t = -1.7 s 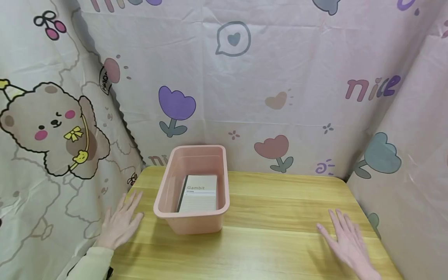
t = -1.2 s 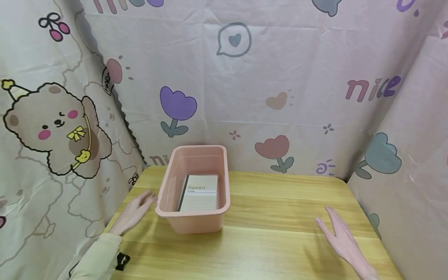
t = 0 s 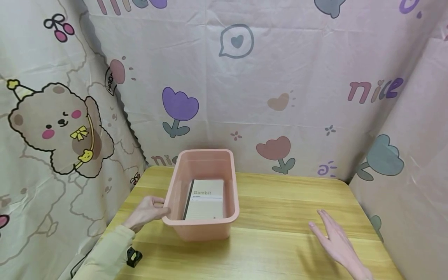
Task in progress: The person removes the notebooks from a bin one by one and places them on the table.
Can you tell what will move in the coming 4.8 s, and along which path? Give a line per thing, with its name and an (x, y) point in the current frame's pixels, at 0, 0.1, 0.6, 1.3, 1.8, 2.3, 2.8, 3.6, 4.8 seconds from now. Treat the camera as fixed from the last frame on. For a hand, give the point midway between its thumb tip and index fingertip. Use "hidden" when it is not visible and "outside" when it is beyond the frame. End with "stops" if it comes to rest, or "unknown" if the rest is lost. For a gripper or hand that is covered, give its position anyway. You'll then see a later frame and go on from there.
pink plastic bin: (203, 194) (204, 195) (211, 202) (219, 210) (222, 213) stops
beige Gambit notebook: (205, 201) (205, 201) (205, 201) (205, 201) (205, 201) (205, 201) (205, 201) (205, 201) (211, 220)
left hand: (163, 211) (164, 212) (170, 220) (175, 227) (179, 230) stops
right hand: (313, 218) (311, 218) (297, 214) (255, 198) (224, 194) (208, 191) (205, 193) (206, 202) (207, 207)

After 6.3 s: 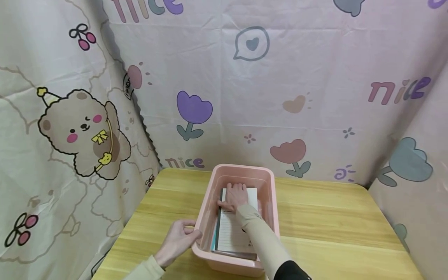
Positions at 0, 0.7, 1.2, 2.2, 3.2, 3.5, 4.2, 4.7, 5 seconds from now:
pink plastic bin: (239, 219) (233, 220) (230, 220) (226, 221) stops
beige Gambit notebook: (237, 221) (235, 207) (246, 184) (302, 207) (298, 225) stops
left hand: (193, 231) (187, 231) (186, 233) (179, 236) stops
right hand: (219, 199) (211, 183) (218, 160) (278, 181) (276, 205) (276, 203) (272, 200) (274, 193) (274, 189)

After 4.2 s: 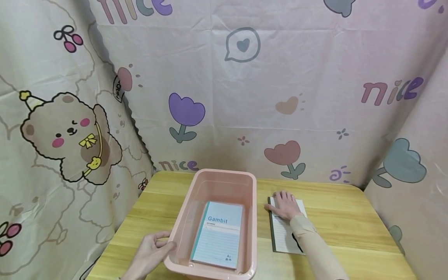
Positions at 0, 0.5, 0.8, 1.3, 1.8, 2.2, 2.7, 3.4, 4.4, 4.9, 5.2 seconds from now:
blue Gambit notebook: (218, 233) (218, 233) (218, 233) (218, 233) (218, 233) (218, 233) (218, 233) (218, 233) (218, 233) (218, 233) (213, 242)
right hand: (267, 203) (269, 195) (268, 191) (265, 184) (241, 187) (217, 193) (205, 194) (206, 196) (204, 217) stops

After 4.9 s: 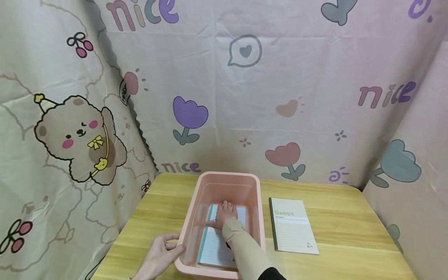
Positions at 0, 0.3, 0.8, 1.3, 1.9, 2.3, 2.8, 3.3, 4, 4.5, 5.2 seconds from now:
blue Gambit notebook: (223, 234) (223, 235) (223, 234) (223, 232) (224, 229) (226, 227) (225, 217) (228, 202) (260, 188) (310, 199) (342, 224)
right hand: (208, 216) (208, 218) (208, 217) (207, 215) (207, 209) (207, 205) (205, 195) (205, 179) (232, 162) (282, 175) (314, 198)

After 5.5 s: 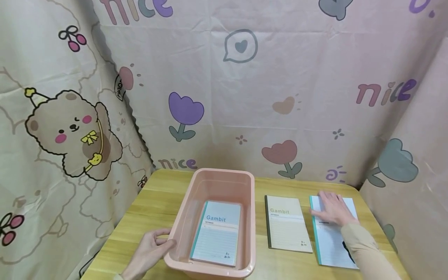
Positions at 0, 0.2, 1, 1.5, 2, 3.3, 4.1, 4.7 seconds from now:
blue Gambit notebook: (337, 231) (337, 233) (331, 232) (328, 228) (329, 232) stops
right hand: (312, 204) (311, 207) (305, 209) (302, 204) (300, 199) (216, 197) (203, 201) (204, 206)

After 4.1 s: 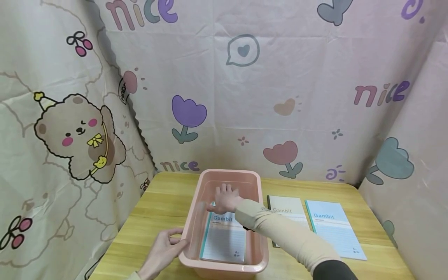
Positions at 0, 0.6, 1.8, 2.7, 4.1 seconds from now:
right hand: (208, 201) (209, 207) (207, 215) (209, 217) (208, 210)

